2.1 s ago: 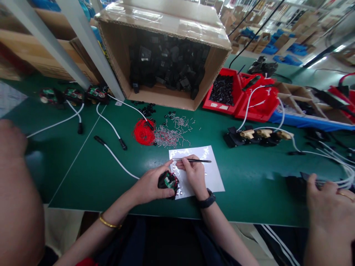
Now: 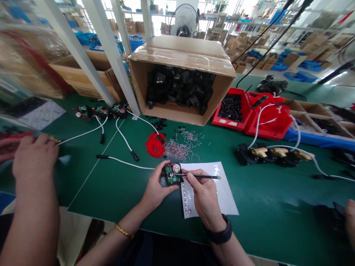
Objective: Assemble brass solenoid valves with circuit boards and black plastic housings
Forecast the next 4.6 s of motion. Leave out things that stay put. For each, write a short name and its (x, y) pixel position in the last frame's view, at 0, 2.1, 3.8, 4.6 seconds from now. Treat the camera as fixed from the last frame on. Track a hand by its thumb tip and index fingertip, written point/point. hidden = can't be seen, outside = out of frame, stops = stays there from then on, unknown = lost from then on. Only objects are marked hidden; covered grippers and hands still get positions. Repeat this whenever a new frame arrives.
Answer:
black tweezers: (200, 176) (211, 117) (196, 181) hidden
brass valve with circuit board and white cable: (173, 174) hidden (176, 179) (183, 176)
black plastic housing cover: hidden (195, 126) (179, 177) (182, 184)
right hand: (188, 174)/(190, 173) (201, 121)/(201, 128) (183, 188)/(181, 178) (191, 186)/(187, 174)

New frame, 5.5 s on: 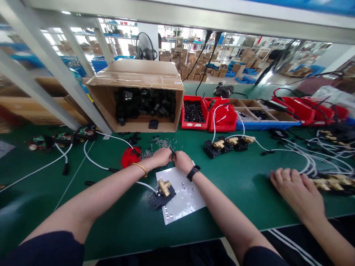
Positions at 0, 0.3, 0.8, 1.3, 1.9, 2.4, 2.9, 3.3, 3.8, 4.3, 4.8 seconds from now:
black tweezers: (174, 154) (177, 161) (178, 178) (180, 178) (179, 179) (175, 188) (177, 149) (174, 144) (181, 161) (183, 207) (177, 210)
left hand: (175, 157)/(173, 157) (141, 161)/(140, 160) (145, 190)/(147, 187) (144, 180)/(145, 178) (149, 178)/(151, 177) (150, 186)/(155, 188) (137, 187)/(142, 188) (149, 147)/(147, 146) (141, 145)/(144, 144) (147, 211)/(149, 212) (150, 208)/(152, 208)
right hand: (175, 160)/(174, 160) (173, 167)/(170, 165) (171, 185)/(170, 185) (171, 184)/(168, 185) (169, 185)/(168, 185) (172, 188)/(165, 188) (176, 153)/(177, 154) (173, 150)/(174, 149) (174, 165)/(172, 161) (174, 205)/(173, 206) (173, 206)/(169, 209)

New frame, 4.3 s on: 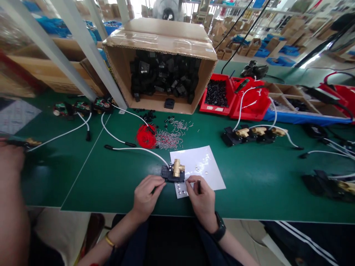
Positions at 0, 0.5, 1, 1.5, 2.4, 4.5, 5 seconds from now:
black tweezers: (199, 186) (192, 189) (191, 193) (190, 175) (191, 173) hidden hidden
brass valve with circuit board and white cable: (103, 105) (103, 105) (103, 105) (103, 105) (103, 105) (98, 111) (89, 123)
left hand: (163, 184)/(165, 186) (166, 182)/(167, 182) (167, 183)/(160, 180) (168, 183)/(169, 167) (150, 146)/(149, 137) (96, 103)/(105, 109) (91, 183)/(102, 162)
right hand: (189, 183)/(188, 184) (188, 184)/(185, 186) (190, 191)/(184, 186) (181, 184)/(180, 162) (186, 180)/(183, 163) unknown

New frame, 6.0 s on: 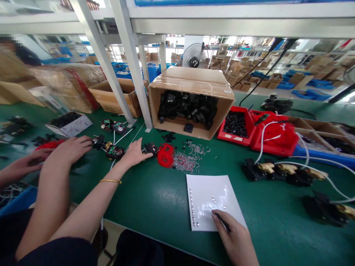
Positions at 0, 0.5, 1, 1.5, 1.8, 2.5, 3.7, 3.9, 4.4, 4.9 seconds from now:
black tweezers: (222, 221) (226, 223) (228, 217) (230, 211) (215, 200) (210, 190) (206, 191) stops
brass valve with circuit board and white cable: (149, 150) (147, 150) (176, 186) (176, 188) (186, 212) (185, 208) (181, 186) stops
left hand: (152, 155)/(144, 139) (154, 152)/(145, 147) (175, 199)/(167, 175) (178, 199)/(174, 173) (189, 237)/(192, 209) (188, 228)/(192, 194) (184, 199)/(177, 178) (185, 197)/(176, 177) (185, 196)/(176, 176) (186, 195)/(178, 176)
right hand: (215, 219)/(212, 214) (218, 220)/(214, 215) (178, 193)/(183, 182) (222, 198)/(207, 194) (217, 190)/(207, 196) (200, 186)/(200, 190) (197, 188)/(200, 189) (198, 187)/(200, 188) (196, 186)/(197, 187) (195, 185)/(196, 186)

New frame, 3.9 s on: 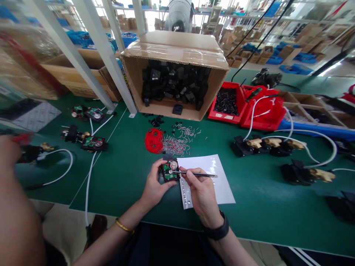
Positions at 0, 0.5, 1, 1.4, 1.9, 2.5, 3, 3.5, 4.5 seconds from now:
black tweezers: (197, 174) (197, 175) (196, 173) (195, 172) (185, 99) (209, 150) (205, 156) (202, 161) (193, 176)
brass valve with circuit board and white cable: (170, 171) (170, 171) (170, 170) (170, 169) (170, 166) (170, 169) (168, 167) (185, 176) (176, 177)
black plastic housing cover: (177, 109) (177, 109) (177, 109) (177, 109) (176, 105) (201, 153) (195, 161) (199, 173) (177, 176)
left hand: (175, 182)/(166, 163) (175, 180)/(165, 162) (176, 179)/(166, 161) (174, 178)/(165, 164) (168, 174)/(170, 164) (172, 172)/(163, 154) (173, 172)/(165, 156) (187, 186)/(188, 169) (172, 163)/(176, 161)
right hand: (188, 172)/(190, 172) (186, 171)/(187, 171) (184, 170)/(186, 170) (182, 167)/(184, 168) (180, 106)/(187, 106) (200, 157)/(202, 147) (189, 163)/(200, 152) (199, 171)/(193, 161) (177, 182)/(179, 170)

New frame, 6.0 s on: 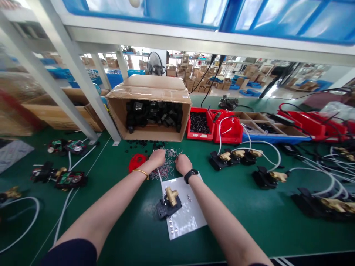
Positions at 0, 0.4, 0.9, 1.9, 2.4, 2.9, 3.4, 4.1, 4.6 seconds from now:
black tweezers: (176, 154) (182, 167) (183, 183) (179, 170) (190, 204) (193, 203) (181, 231) hidden hidden
brass valve with circuit board and white cable: (170, 203) (170, 203) (170, 203) (170, 204) (170, 204) (170, 204) (168, 202) (167, 202) (204, 192)
left hand: (169, 157)/(168, 153) (151, 165)/(152, 163) (159, 199)/(160, 200) (155, 157)/(152, 158) (145, 165)/(146, 163) (162, 228)/(166, 227) (158, 216)/(160, 214) (144, 175)/(148, 173) (218, 151)/(215, 139)
right hand: (176, 161)/(176, 161) (177, 172)/(175, 169) (176, 190)/(173, 191) (178, 175)/(177, 175) (183, 205)/(182, 205) (185, 206)/(184, 207) (183, 223)/(174, 221) (172, 218)/(172, 188) (195, 203)/(201, 184)

